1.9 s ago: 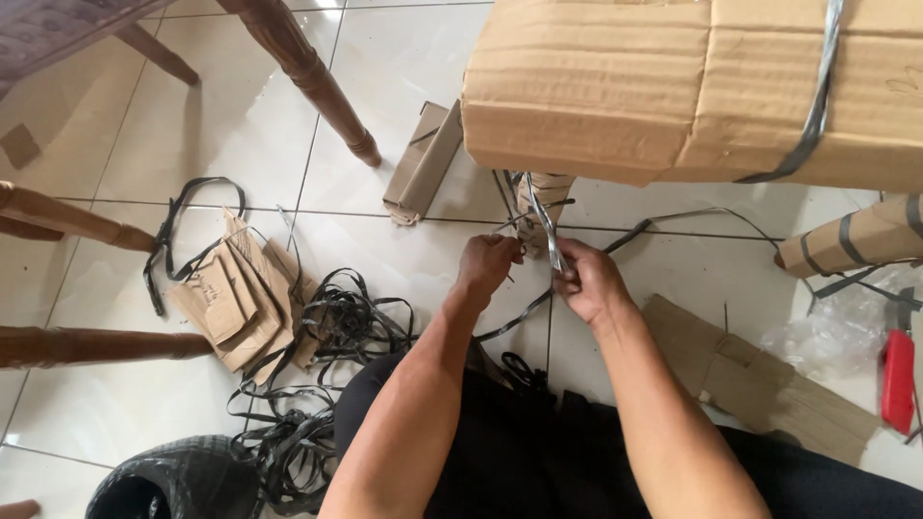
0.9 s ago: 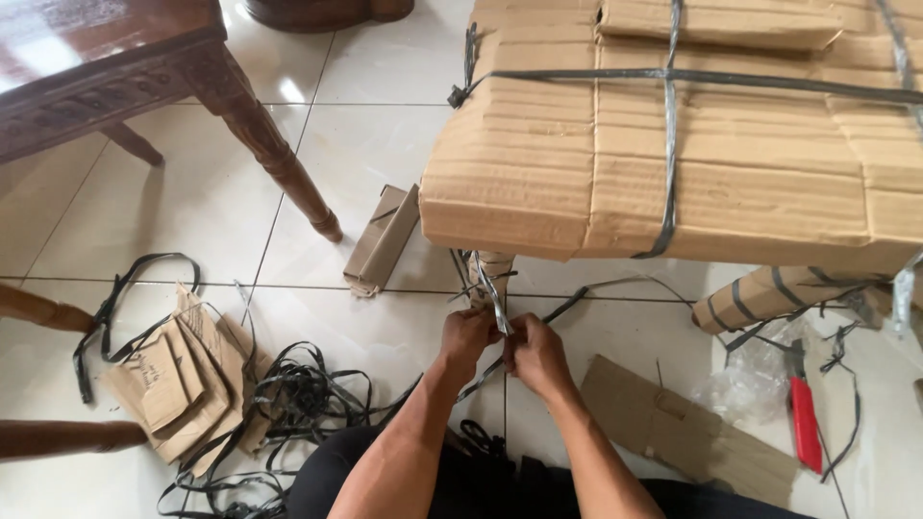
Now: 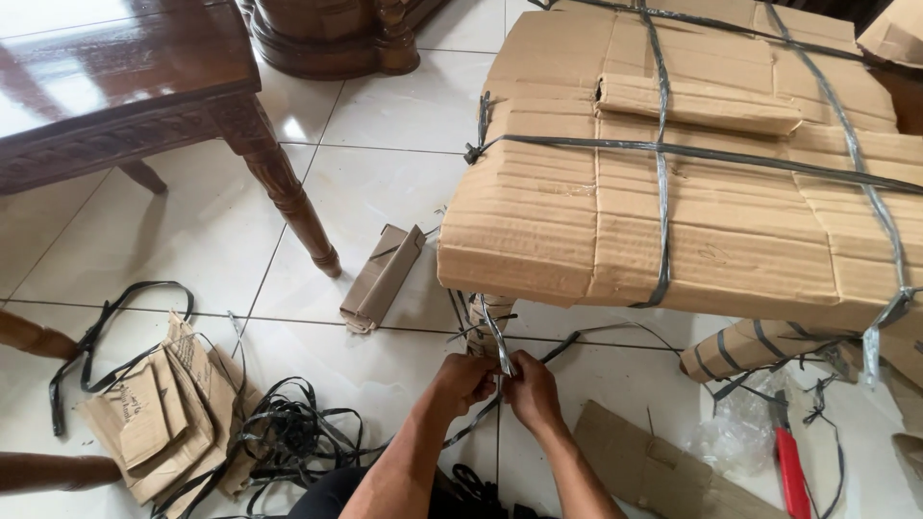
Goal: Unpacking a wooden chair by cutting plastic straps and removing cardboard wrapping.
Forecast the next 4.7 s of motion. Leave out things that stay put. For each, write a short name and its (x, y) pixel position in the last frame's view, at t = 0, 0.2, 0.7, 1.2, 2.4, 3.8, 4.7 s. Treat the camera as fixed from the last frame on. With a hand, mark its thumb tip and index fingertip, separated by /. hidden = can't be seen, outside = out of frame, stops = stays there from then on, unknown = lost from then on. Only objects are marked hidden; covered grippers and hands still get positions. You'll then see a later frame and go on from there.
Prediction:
thin black plastic tie strap: (498, 371) (497, 371) (487, 360) (492, 360) (485, 360) stops
left hand: (498, 366)/(499, 370) (494, 360)/(494, 370) (484, 356)/(484, 358) (490, 357)/(486, 351) (483, 365)/(482, 359) (476, 355)/(477, 355) (473, 353)/(476, 360)
right hand: (513, 383)/(499, 377) (504, 385)/(496, 367) (495, 364)/(486, 355) (497, 364)/(484, 353) (490, 349)/(491, 352) stops

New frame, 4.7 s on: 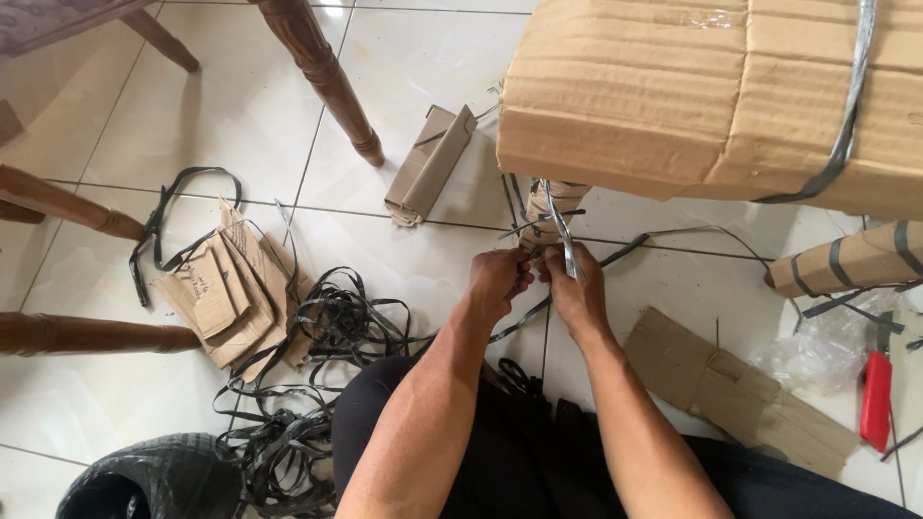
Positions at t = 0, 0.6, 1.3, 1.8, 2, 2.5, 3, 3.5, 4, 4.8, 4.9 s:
thin black plastic tie strap: (534, 258) (537, 266) (548, 249) (541, 266) (537, 272) (544, 262) (532, 249) (525, 254) (542, 275) (552, 270) (550, 270)
left hand: (524, 251)/(526, 259) (530, 256)/(533, 264) (533, 260)/(535, 264) (533, 261)/(536, 253) (537, 260)/(541, 256) (535, 263)/(538, 262) (501, 229)/(510, 230) (500, 238)/(505, 253) (538, 263)/(538, 267) (547, 252)/(549, 264) (542, 249)/(543, 264)
right hand: (549, 250)/(543, 253) (532, 257)/(532, 262) (586, 246)/(586, 250) (573, 258)/(566, 270) (561, 264)/(555, 272) (540, 254)/(538, 257) (553, 256)/(564, 275) (564, 255)/(565, 250) (552, 280)/(547, 277) (565, 280)/(556, 282) (557, 279)/(550, 288)

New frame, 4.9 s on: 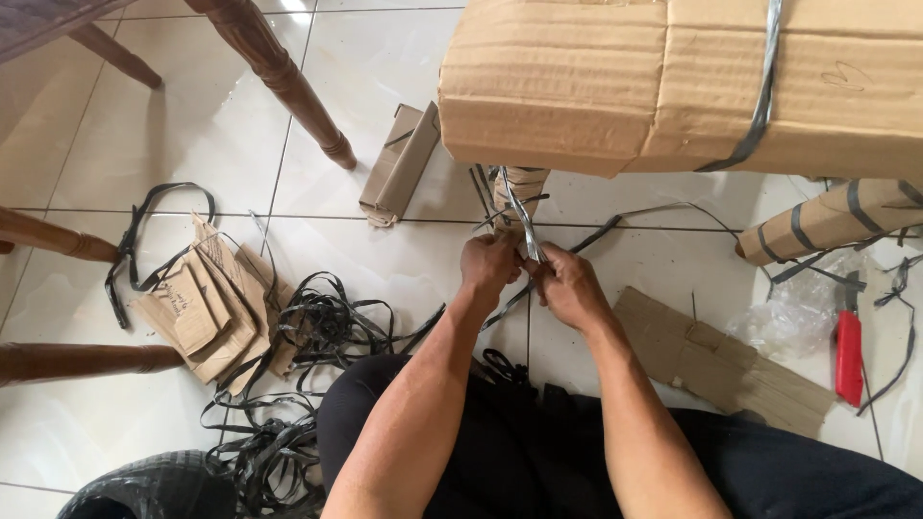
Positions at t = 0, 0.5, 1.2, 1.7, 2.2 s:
thin black plastic tie strap: (524, 255) (520, 254) (520, 242) stops
left hand: (515, 236)/(518, 250) (520, 236)/(521, 259) (517, 241)/(517, 240) (518, 243)/(522, 235) (502, 240)/(503, 239)
right hand: (530, 264)/(524, 273) (525, 259)/(524, 265) (524, 248)/(523, 239) (522, 244)/(526, 235) (541, 222)/(539, 223)

